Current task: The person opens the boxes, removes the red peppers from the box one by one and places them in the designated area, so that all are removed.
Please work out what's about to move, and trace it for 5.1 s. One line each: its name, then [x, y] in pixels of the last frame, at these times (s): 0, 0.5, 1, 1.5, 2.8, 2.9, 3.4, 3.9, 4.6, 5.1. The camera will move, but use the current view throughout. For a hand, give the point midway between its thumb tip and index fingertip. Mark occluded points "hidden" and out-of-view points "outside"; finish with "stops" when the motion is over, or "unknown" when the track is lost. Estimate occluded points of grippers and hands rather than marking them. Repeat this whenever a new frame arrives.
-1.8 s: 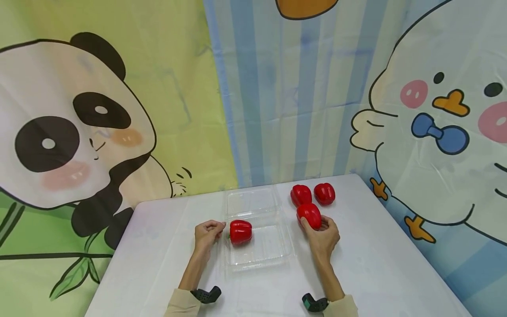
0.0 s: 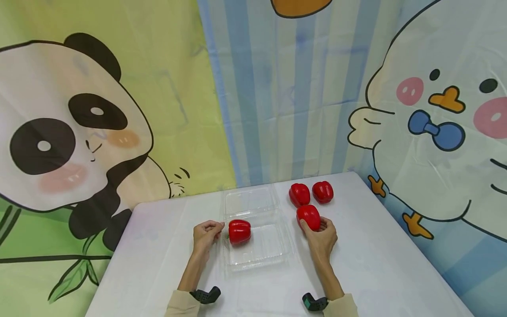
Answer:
right hand: [310, 220] [310, 220] [315, 217] [311, 214] [277, 222] [275, 223] [264, 224] [258, 226] [250, 230] [246, 231]

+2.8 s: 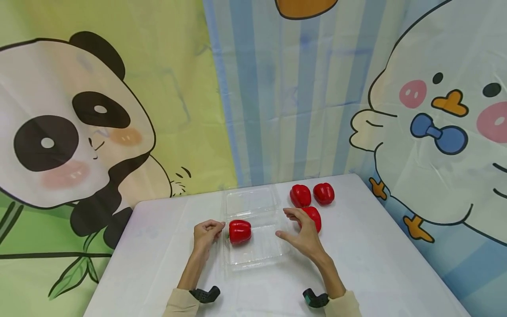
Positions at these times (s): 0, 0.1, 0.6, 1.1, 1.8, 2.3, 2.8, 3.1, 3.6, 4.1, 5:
right hand: [278, 223] [276, 223] [265, 225] [259, 226] [251, 230] [246, 231] [244, 232] [243, 233] [241, 232] stops

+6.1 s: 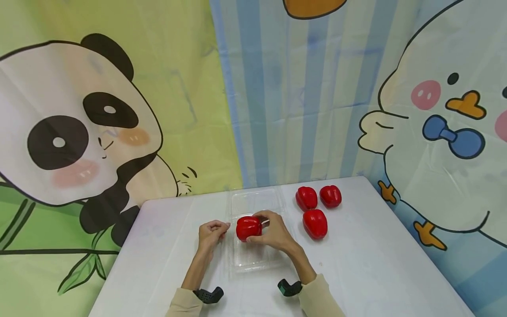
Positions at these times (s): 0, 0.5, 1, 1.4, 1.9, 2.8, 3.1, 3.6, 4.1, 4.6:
red bell pepper: [249, 229] [251, 224] [253, 222] [255, 220] [258, 218] [267, 213] [271, 212] [276, 209] [279, 209] [283, 208]
right hand: [247, 229] [249, 224] [251, 222] [254, 221] [258, 218] [267, 215] [271, 213] [275, 211] [279, 210] [283, 209]

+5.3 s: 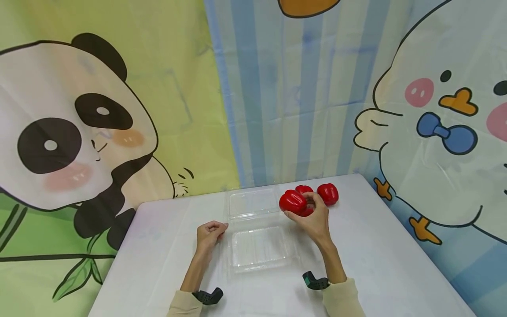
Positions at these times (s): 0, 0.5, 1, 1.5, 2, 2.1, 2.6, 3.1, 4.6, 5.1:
red bell pepper: [293, 203] [301, 203] [310, 201] [319, 201] [327, 203] [328, 203] [333, 206] [337, 209] [339, 217] [339, 220]
right hand: [294, 204] [303, 203] [310, 202] [322, 202] [329, 204] [331, 205] [336, 207] [340, 210] [342, 219] [342, 222]

